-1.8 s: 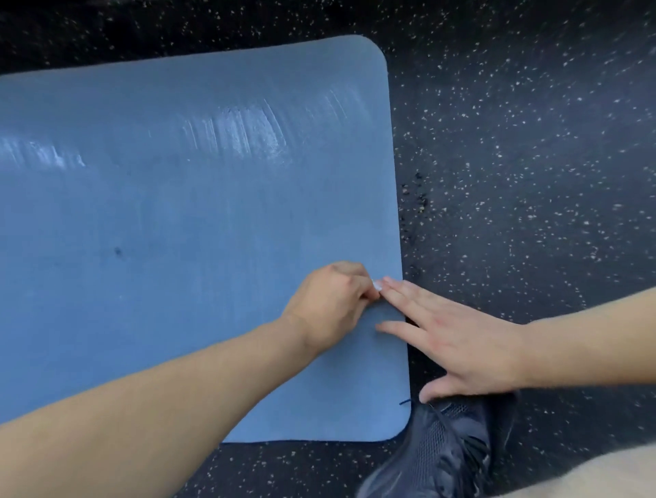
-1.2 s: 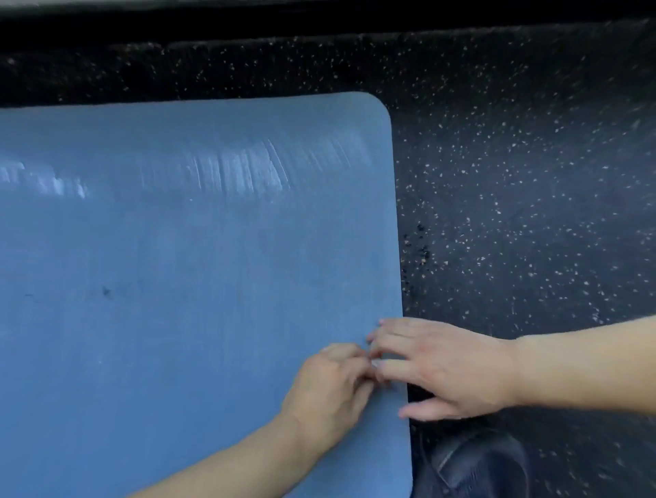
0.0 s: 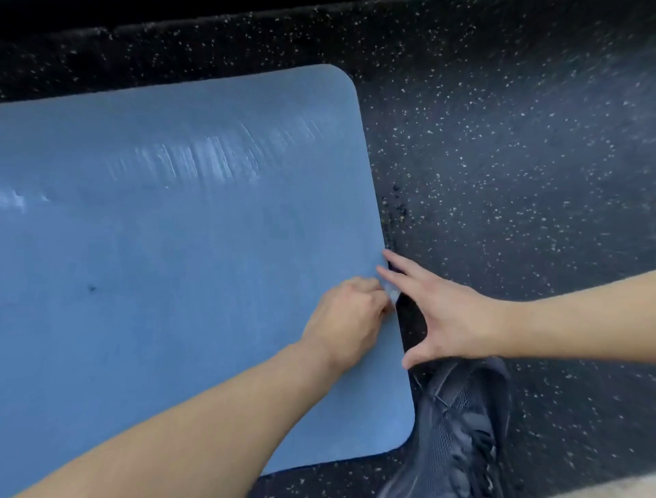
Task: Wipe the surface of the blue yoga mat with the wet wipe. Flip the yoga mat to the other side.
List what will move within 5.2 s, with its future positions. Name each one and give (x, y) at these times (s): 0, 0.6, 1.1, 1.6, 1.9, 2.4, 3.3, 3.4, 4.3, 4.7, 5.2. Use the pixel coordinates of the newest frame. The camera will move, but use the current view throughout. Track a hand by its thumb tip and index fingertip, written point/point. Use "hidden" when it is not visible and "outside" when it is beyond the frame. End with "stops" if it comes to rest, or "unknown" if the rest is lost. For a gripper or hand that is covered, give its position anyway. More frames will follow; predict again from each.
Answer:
blue and gray yoga mat: (144, 282) (144, 282) (144, 282) (144, 282) (144, 282) (144, 282) (39, 287) (31, 284) (34, 296) (55, 284) (35, 290)
crumpled white wet wipe: (393, 296) (351, 368) hidden outside outside outside hidden hidden hidden hidden hidden
left hand: (370, 315)/(378, 320) (352, 369)/(349, 356) unknown
right hand: (400, 365)/(379, 252) (353, 387)/(340, 363) unknown

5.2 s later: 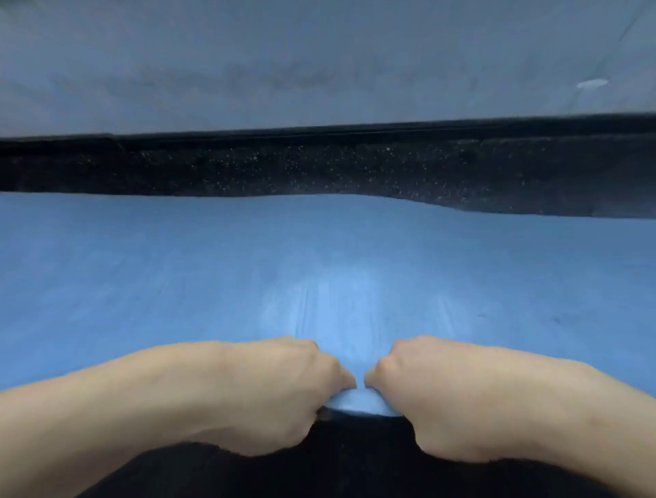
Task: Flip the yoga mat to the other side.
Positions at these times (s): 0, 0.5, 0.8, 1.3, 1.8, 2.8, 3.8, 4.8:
blue and gray yoga mat: (358, 289) (370, 287) (358, 328) (333, 330) (316, 320) (331, 317) (263, 319) (173, 320)

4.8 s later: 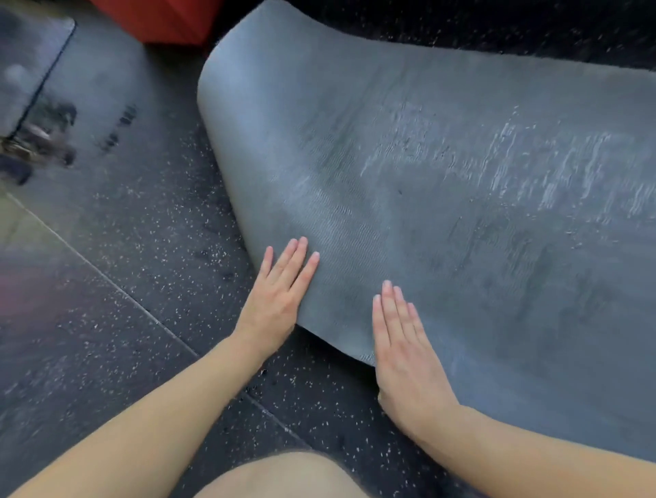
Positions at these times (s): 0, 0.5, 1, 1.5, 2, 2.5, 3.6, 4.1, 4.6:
blue and gray yoga mat: (472, 226) (447, 202) (491, 238) outside outside outside (618, 305) (603, 333) (603, 333)
left hand: (288, 284)/(309, 251) (253, 275)/(270, 236) (425, 395)/(454, 328) outside outside outside outside outside outside
right hand: (405, 368)/(385, 304) (343, 318)/(326, 277) (439, 390)/(449, 334) outside outside outside outside outside outside

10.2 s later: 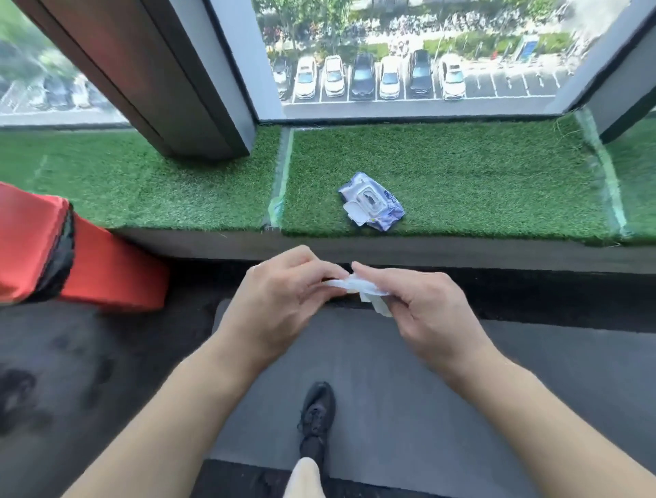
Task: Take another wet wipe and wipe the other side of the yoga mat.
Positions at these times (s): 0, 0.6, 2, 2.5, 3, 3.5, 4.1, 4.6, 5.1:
fresh white wet wipe: (359, 291) outside hidden hidden hidden hidden hidden hidden hidden
right hand: (389, 291)/(356, 263) outside unknown

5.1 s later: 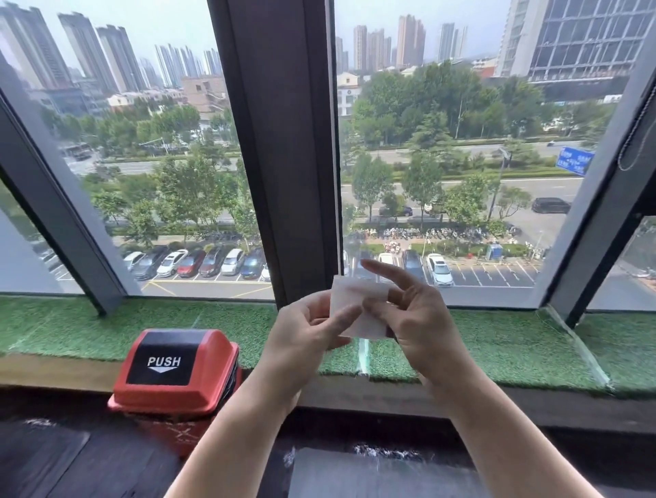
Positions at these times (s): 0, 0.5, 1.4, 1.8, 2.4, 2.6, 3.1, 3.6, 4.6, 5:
fresh white wet wipe: (360, 307) (343, 387) (298, 473) (309, 471) (308, 459) (308, 454) (300, 497) outside outside outside
left hand: (360, 309)/(354, 296) (339, 378)/(342, 377) (295, 468)/(298, 463) (306, 473)/(308, 465) (304, 459)/(308, 449) (304, 461)/(308, 452) outside outside outside outside
right hand: (368, 300)/(363, 262) (341, 375)/(333, 347) (301, 476)/(298, 468) (312, 475)/(313, 465) (296, 495)/(312, 451) (296, 494)/(312, 451) outside/(314, 475) outside outside outside

